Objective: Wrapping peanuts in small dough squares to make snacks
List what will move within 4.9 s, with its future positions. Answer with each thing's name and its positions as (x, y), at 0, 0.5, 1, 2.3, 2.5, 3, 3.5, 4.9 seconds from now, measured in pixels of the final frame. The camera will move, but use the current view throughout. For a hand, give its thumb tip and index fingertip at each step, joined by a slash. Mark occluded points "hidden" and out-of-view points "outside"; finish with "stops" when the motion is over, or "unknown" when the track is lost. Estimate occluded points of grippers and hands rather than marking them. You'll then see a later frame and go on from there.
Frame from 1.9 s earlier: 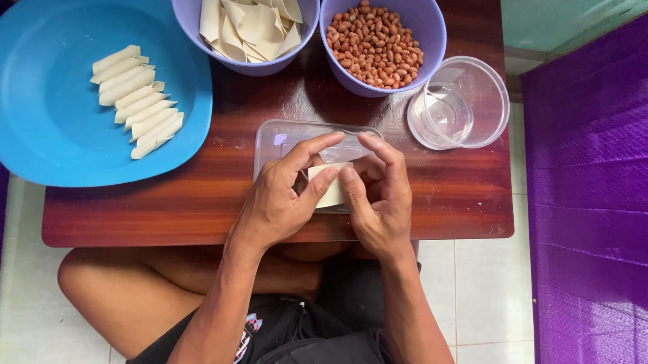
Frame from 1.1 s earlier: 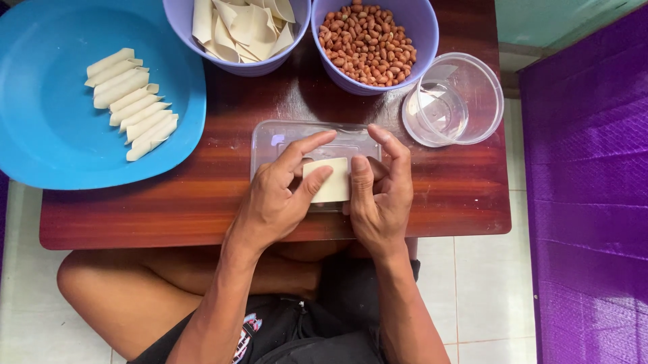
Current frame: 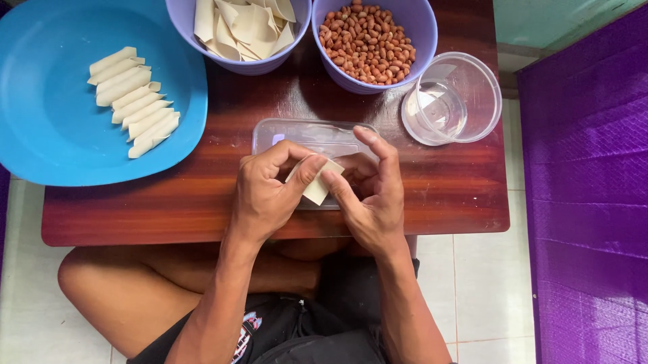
small pale dough square: (317, 181) (319, 176) (315, 171) (311, 166) (311, 166) (317, 165) (350, 161) (333, 180)
left hand: (324, 154)/(324, 162) (319, 151)/(325, 155) (310, 146)/(320, 145) (291, 151)/(299, 140) (301, 158)/(299, 140) (308, 164)/(302, 145) (338, 162)/(331, 149) (329, 153)/(338, 154)
right hand: (329, 176)/(362, 130) (340, 168)/(373, 127) (322, 179)/(349, 131) (337, 145)/(345, 112) (331, 160)/(336, 127) (355, 156)/(349, 129) (371, 160)/(385, 129) (352, 171)/(375, 130)

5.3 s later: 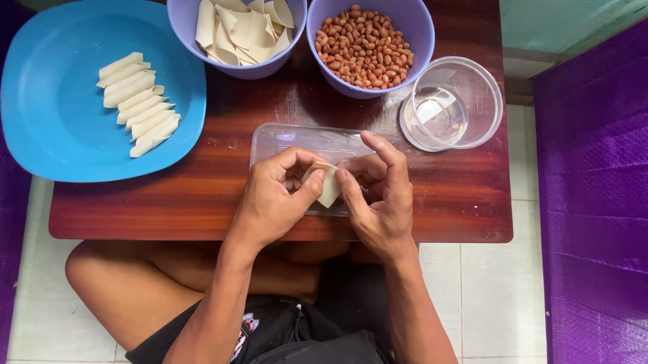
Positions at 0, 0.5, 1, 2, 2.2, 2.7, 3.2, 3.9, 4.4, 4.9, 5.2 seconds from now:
left hand: (326, 173)/(328, 166) (326, 178)/(325, 176) (324, 180)/(325, 177) (322, 157)/(337, 153) (327, 171)/(334, 160) (323, 168)/(332, 165) (319, 164)/(321, 161) (315, 162)/(324, 160) (334, 174)/(335, 167) (321, 173)/(332, 157) (325, 178)/(331, 157)
right hand: (344, 175)/(367, 133) (342, 176)/(368, 134) (343, 175)/(369, 134) (335, 175)/(358, 132) (348, 169)/(368, 133) (353, 168)/(384, 133) (338, 178)/(373, 137) (351, 170)/(382, 137) (345, 174)/(372, 141) stops

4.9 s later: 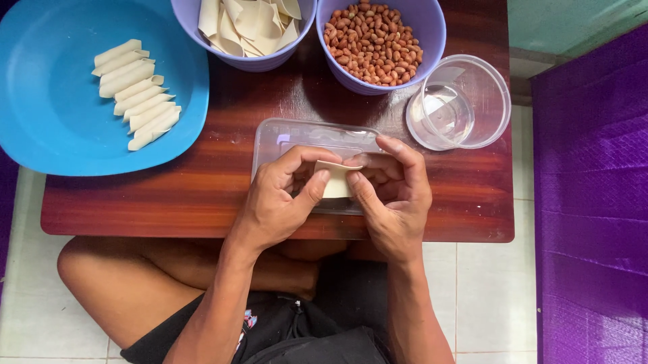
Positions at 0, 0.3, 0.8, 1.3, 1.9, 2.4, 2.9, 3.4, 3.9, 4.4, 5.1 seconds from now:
small pale dough square: (336, 179) (335, 178) (339, 175) (341, 175) (340, 175) (337, 171) (334, 181) (332, 181) (342, 160) (321, 169) (321, 159)
left hand: (330, 171)/(342, 155) (335, 176)/(340, 155) (338, 181)/(343, 159) (330, 177)/(337, 160) (329, 175)/(335, 164) (329, 170)/(332, 162) (329, 171)/(338, 160) (326, 167)/(334, 155) (333, 150)/(341, 145) (316, 191)/(317, 147) (330, 185)/(325, 126)
right hand: (351, 175)/(382, 137) (350, 176)/(382, 135) (350, 178)/(387, 133) (348, 181)/(384, 136) (350, 177)/(389, 133) (353, 177)/(386, 134) (352, 177)/(383, 134) (351, 172)/(383, 133) (356, 158)/(392, 114) (346, 187)/(352, 158) (355, 181)/(366, 149)

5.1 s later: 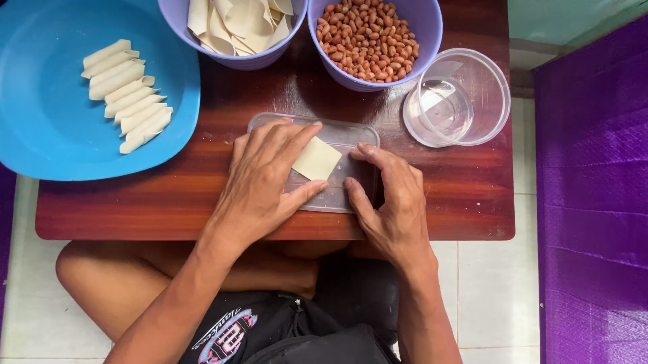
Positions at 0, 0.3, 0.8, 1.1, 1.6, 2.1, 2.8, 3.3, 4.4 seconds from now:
left hand: (326, 186)/(319, 127) (334, 196)/(324, 128) (323, 194)/(328, 136) (294, 164)/(301, 136) (285, 145)/(290, 124) (287, 145)/(287, 121) (277, 149)/(289, 127) (267, 148)/(285, 137) (327, 172)/(316, 135)
right hand: (351, 181)/(361, 150) (358, 177)/(367, 147) (355, 181)/(364, 146) (360, 184)/(371, 163) (375, 183)/(381, 184) (380, 175)/(378, 182) (324, 186)/(337, 150) (321, 193)/(335, 145) (353, 179)/(358, 146)

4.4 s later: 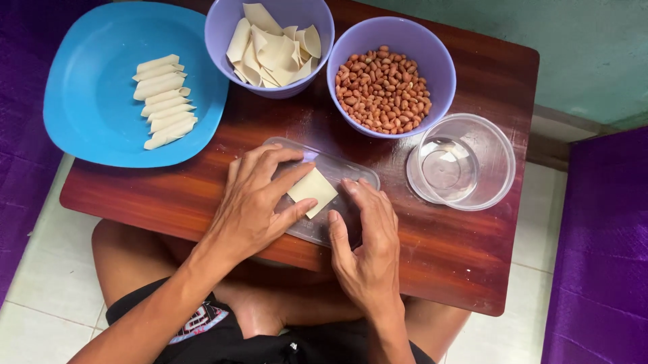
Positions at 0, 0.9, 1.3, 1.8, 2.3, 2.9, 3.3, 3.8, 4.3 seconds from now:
left hand: (315, 203)/(313, 167) (307, 204)/(316, 180) (308, 205)/(318, 184) (307, 209)/(304, 173) (304, 207)/(300, 182) (310, 217)/(306, 177) (308, 218)/(310, 173) (328, 57)/(342, 46) (325, 49)/(346, 32)
right hand: (336, 216)/(346, 186) (326, 214)/(337, 183) (327, 215)/(337, 185) (325, 216)/(337, 184) (324, 215)/(337, 182) (321, 217)/(333, 183) (319, 214)/(332, 178) (367, 121)/(368, 131) (362, 93)/(356, 84)

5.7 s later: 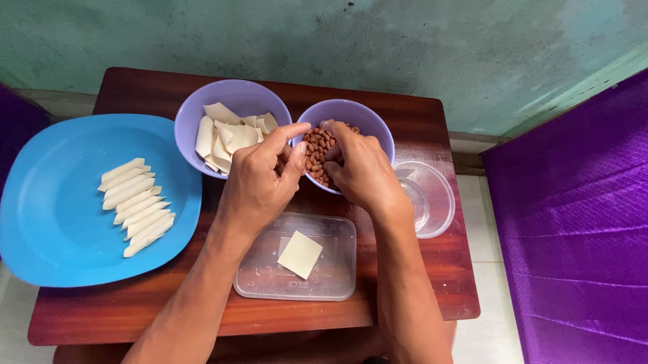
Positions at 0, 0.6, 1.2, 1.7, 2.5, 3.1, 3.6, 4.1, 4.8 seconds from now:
single reddish peanut: hidden (333, 202) (305, 272) (303, 273) hidden hidden hidden hidden hidden
left hand: (297, 146)/(310, 127) (299, 154)/(307, 130) (297, 286)/(297, 269) (301, 279)/(300, 269) stops
right hand: (330, 165)/(323, 135) (338, 210)/(351, 158) (314, 274)/(308, 252) (312, 274)/(308, 248) (315, 284)/(312, 253) (311, 277)/(305, 257) (309, 274)/(307, 241) (307, 271)/(301, 231) (315, 280)/(310, 250)

